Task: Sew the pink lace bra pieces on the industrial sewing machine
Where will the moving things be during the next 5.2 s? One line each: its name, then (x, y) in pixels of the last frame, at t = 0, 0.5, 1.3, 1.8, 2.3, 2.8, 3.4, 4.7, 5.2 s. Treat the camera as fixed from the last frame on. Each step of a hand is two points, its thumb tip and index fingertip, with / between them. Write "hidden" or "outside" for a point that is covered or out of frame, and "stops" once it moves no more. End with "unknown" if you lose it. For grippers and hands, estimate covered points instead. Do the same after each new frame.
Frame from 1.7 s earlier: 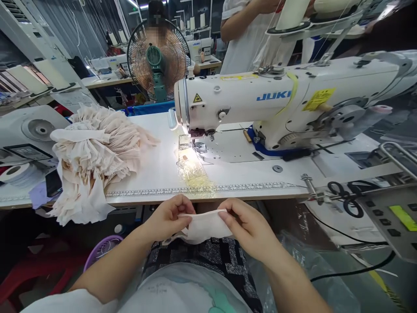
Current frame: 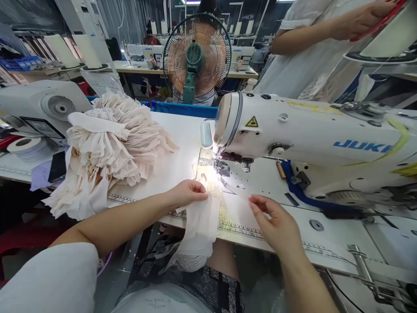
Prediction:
pale pink lace bra piece: (201, 228) (201, 213) (196, 220) (192, 222) (191, 239) (193, 255) (201, 257) (203, 272) (209, 300)
small flat gray marking chalk: (291, 199) (291, 199) (290, 199) (287, 192) (217, 210) (223, 232) hidden (224, 233) (233, 287)
left hand: (212, 198)/(204, 198) (210, 192)/(202, 194) (207, 195)/(201, 195) (203, 194)/(199, 195) (205, 215)/(198, 211) (208, 234)/(199, 228) (218, 235)/(205, 230) (211, 249)/(212, 230) (181, 274)/(187, 267)
right hand: (253, 204)/(251, 199) (314, 205)/(309, 202) (294, 202)/(293, 202) (289, 198)/(285, 193) (207, 220)/(210, 217) (211, 235)/(206, 233) (221, 236)/(217, 238) (225, 240)/(231, 250) (231, 308)/outside

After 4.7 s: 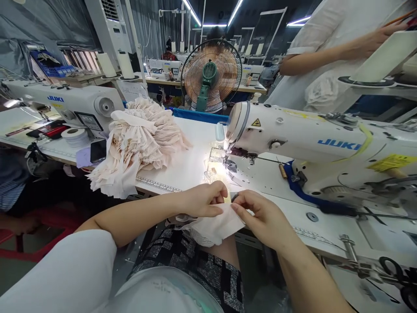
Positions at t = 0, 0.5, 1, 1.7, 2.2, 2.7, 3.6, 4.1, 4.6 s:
pale pink lace bra piece: (216, 226) (220, 245) (232, 273) (208, 233) (201, 216) (202, 214) (201, 209) stops
small flat gray marking chalk: (234, 197) (240, 234) (227, 211) (229, 211) (215, 195) stops
left hand: (223, 212)/(224, 199) (198, 229)/(202, 228) (217, 254)/(222, 255) (195, 213)/(194, 215) (186, 196)/(186, 199) (187, 194)/(186, 196) stops
right hand: (234, 202)/(238, 212) (237, 247)/(241, 258) (255, 251)/(224, 230) (225, 219)/(229, 224) (213, 202)/(216, 208) (214, 201)/(218, 208) stops

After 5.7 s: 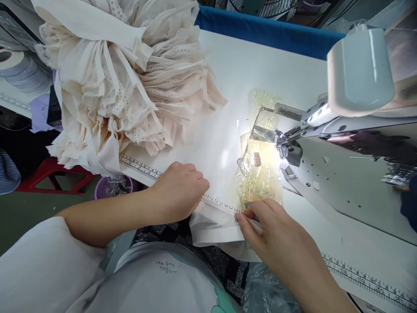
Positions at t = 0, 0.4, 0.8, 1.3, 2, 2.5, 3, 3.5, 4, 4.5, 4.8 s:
pale pink lace bra piece: (216, 227) (216, 226) (217, 227) (217, 229) (217, 227) (227, 259) (208, 217) (217, 219) (212, 220) stops
small flat gray marking chalk: (249, 205) (248, 205) (248, 205) (248, 206) (248, 205) (258, 227) (265, 204) (282, 206) (229, 182) (227, 180) (237, 195)
left hand: (196, 194)/(194, 198) (196, 193)/(194, 198) (199, 194)/(194, 198) (197, 194)/(193, 198) (198, 194)/(194, 198) (205, 207)/(203, 209) (233, 172)/(240, 164) (221, 204)/(223, 189) (220, 212)/(226, 189) (221, 216)/(224, 198) (223, 217)/(232, 198)
right hand: (241, 213)/(254, 226) (241, 213)/(254, 226) (241, 213)/(253, 225) (242, 214)/(254, 227) (241, 214)/(254, 227) (252, 240)/(252, 247) (251, 210)/(250, 203) (277, 211)/(271, 191) (236, 187)/(233, 188) (236, 188)/(234, 198) (245, 199)/(243, 209)

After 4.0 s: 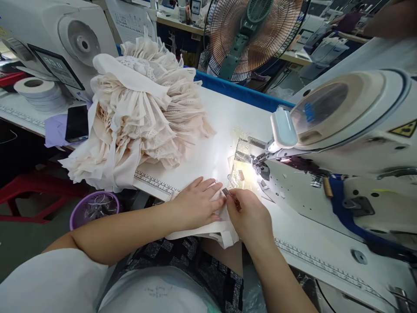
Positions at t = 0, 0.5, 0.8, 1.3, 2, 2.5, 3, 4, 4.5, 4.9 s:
pale pink lace bra piece: (214, 227) (214, 229) (214, 229) (213, 230) (215, 228) (202, 222) (207, 233) (213, 228) (219, 228) (218, 229)
small flat gray marking chalk: (225, 192) (223, 191) (232, 203) (223, 190) (248, 206) (234, 216) (237, 220) (223, 202) (231, 206) (225, 202)
left hand: (221, 219)/(223, 199) (222, 221)/(222, 207) (223, 222)/(229, 206) (222, 222)/(224, 208) (222, 221)/(230, 207) (211, 227)/(224, 206) (221, 241)/(222, 209) (216, 249)/(227, 216) (216, 251)/(232, 218) (214, 250)/(228, 219)
right hand: (231, 196)/(228, 198) (232, 196)/(230, 206) (239, 206)/(238, 215) (231, 195)/(227, 201) (250, 214)/(244, 206) (225, 233)/(231, 218) (246, 239)/(234, 226) (231, 207)/(226, 209) (239, 213)/(233, 214) (234, 208)/(228, 213)

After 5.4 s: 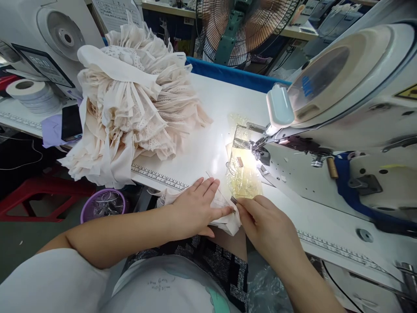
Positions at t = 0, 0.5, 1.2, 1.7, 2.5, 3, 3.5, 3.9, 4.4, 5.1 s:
pale pink lace bra piece: (220, 217) (219, 218) (221, 218) (220, 215) (219, 213) (216, 207) (212, 212) (214, 212) (214, 209) (215, 206)
small flat gray marking chalk: (234, 200) (223, 191) (232, 199) (238, 209) (262, 206) (317, 193) stops
left hand: (216, 237)/(233, 207) (215, 236)/(230, 209) (216, 235)/(233, 207) (214, 234)/(233, 207) (212, 234)/(232, 209) (210, 230)/(230, 209) (208, 229)/(225, 212) (209, 226)/(223, 207) (208, 216)/(215, 203) (213, 213)/(219, 198)
right hand: (241, 205)/(235, 206) (232, 196)/(228, 202) (242, 205)/(235, 203) (248, 215)/(242, 216) (274, 213)/(267, 206) (330, 192)/(327, 192) (223, 198)/(224, 202) (229, 196)/(227, 198) (232, 188)/(228, 189) (277, 246)/(264, 231)

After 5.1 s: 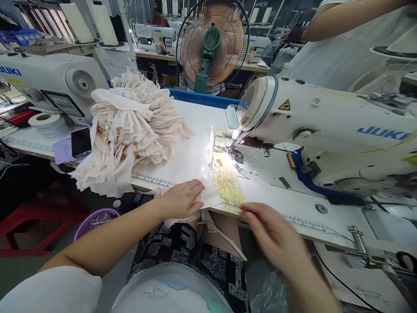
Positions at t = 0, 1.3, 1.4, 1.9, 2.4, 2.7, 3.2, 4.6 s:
pale pink lace bra piece: (205, 202) (168, 169) (174, 151) (151, 131) stops
left hand: (201, 203)/(205, 191) (185, 152)/(176, 156) (191, 128)/(185, 131) (224, 163)/(222, 167) (230, 170)/(226, 159) stops
right hand: (247, 215)/(239, 209) (213, 175)/(215, 170) (214, 169)/(217, 171) (220, 168)/(219, 166) (230, 187)/(225, 179) stops

